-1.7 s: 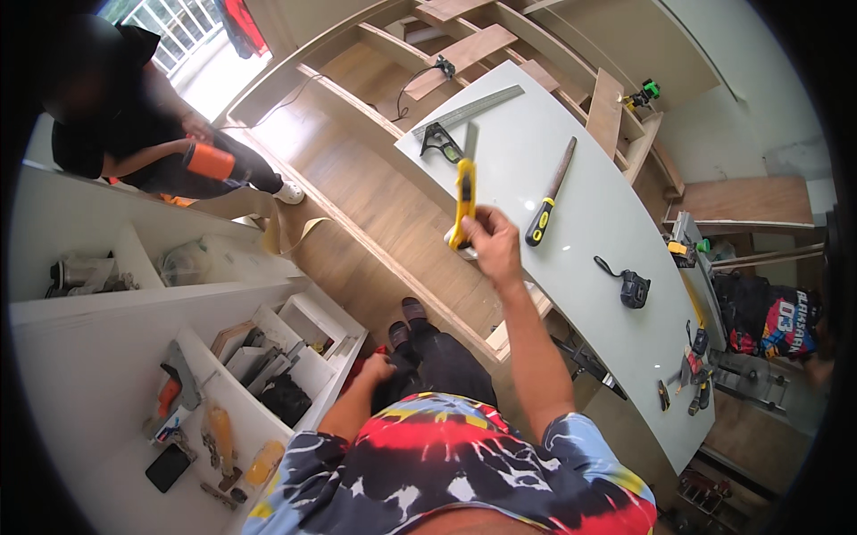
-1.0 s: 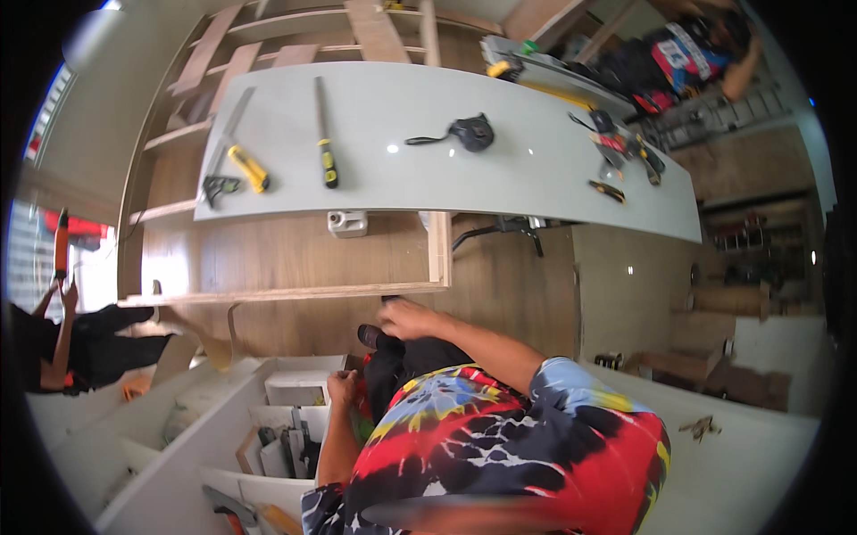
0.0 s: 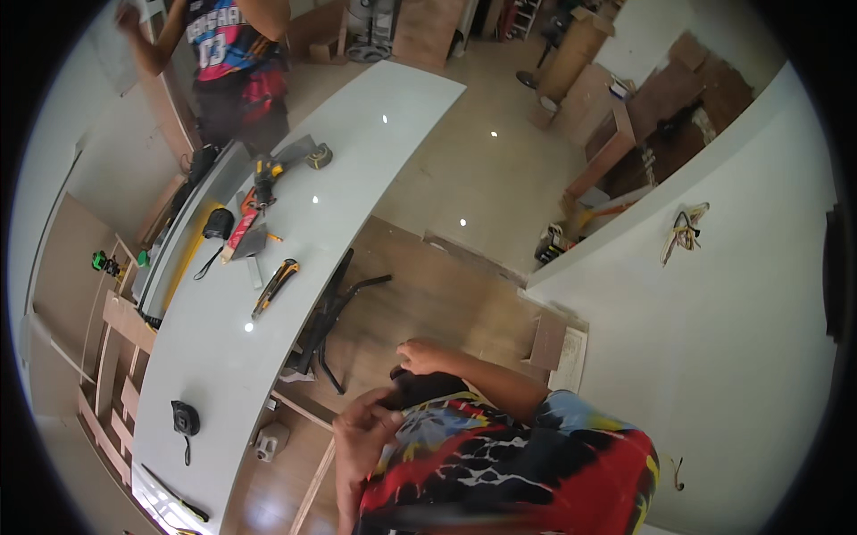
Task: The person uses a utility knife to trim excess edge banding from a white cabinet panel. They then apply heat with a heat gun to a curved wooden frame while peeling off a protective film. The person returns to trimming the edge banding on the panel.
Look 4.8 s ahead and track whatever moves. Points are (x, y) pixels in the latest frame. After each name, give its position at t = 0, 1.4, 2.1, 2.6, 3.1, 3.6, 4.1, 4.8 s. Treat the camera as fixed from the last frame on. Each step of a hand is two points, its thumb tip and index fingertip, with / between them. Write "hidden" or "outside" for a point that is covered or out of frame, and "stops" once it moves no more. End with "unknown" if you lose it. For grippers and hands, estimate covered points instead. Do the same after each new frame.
black and yellow utility knife: (277, 285) (276, 286) (299, 312) (300, 316) (300, 320) (302, 323) (301, 322) (291, 298)
left hand: (387, 409)/(388, 403) (296, 363)/(297, 369) (292, 349)/(303, 355) (281, 348)/(287, 366) (283, 349)/(284, 369) (287, 345)/(286, 365) stops
right hand: (402, 367)/(403, 358) (287, 290)/(271, 284) (302, 314)/(299, 305) (306, 317)/(299, 309) (304, 318)/(301, 310) (306, 315)/(304, 313) (305, 318)/(302, 313) (296, 301)/(293, 291)

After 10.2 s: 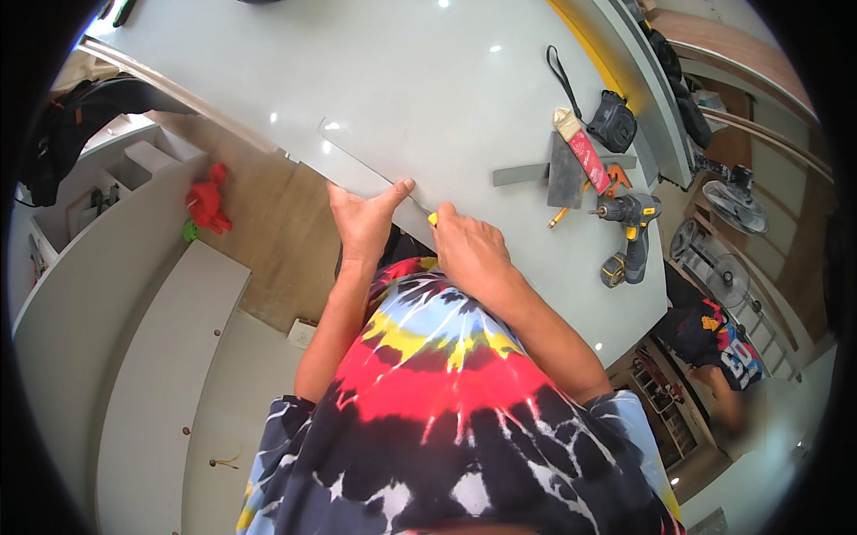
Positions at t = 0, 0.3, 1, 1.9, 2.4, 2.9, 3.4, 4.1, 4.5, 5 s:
black and yellow utility knife: (435, 221) (433, 218) (452, 225) (438, 221) (457, 224) (450, 227) (448, 227) (446, 226) (457, 230) (449, 230)
right hand: (443, 231)/(451, 230) (440, 228)/(448, 225) (446, 231)/(463, 229) (447, 230)/(452, 229) (447, 232)/(463, 228) (447, 235)/(461, 232) stops

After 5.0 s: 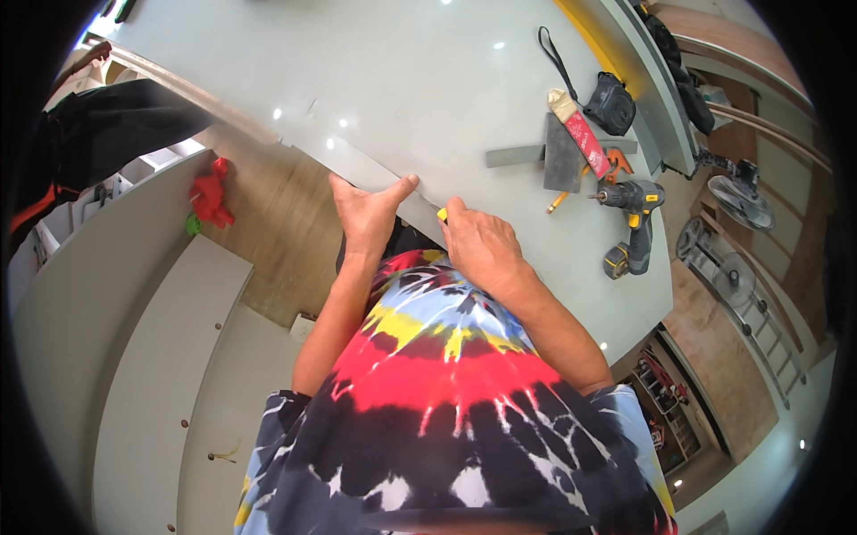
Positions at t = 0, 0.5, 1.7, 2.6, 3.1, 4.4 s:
black and yellow utility knife: (445, 217) (439, 213) (446, 218) (465, 217) (452, 224) (486, 198)
left hand: (413, 175)/(366, 150) (413, 179)/(362, 152) (414, 180)/(365, 148) (416, 182)/(365, 154) (414, 181)/(363, 151) (402, 161)/(389, 149)
right hand: (443, 224)/(459, 222) (445, 219)/(453, 219) (447, 227)/(461, 224) (461, 227)/(476, 225) (453, 231)/(464, 228) (463, 204)/(488, 202)

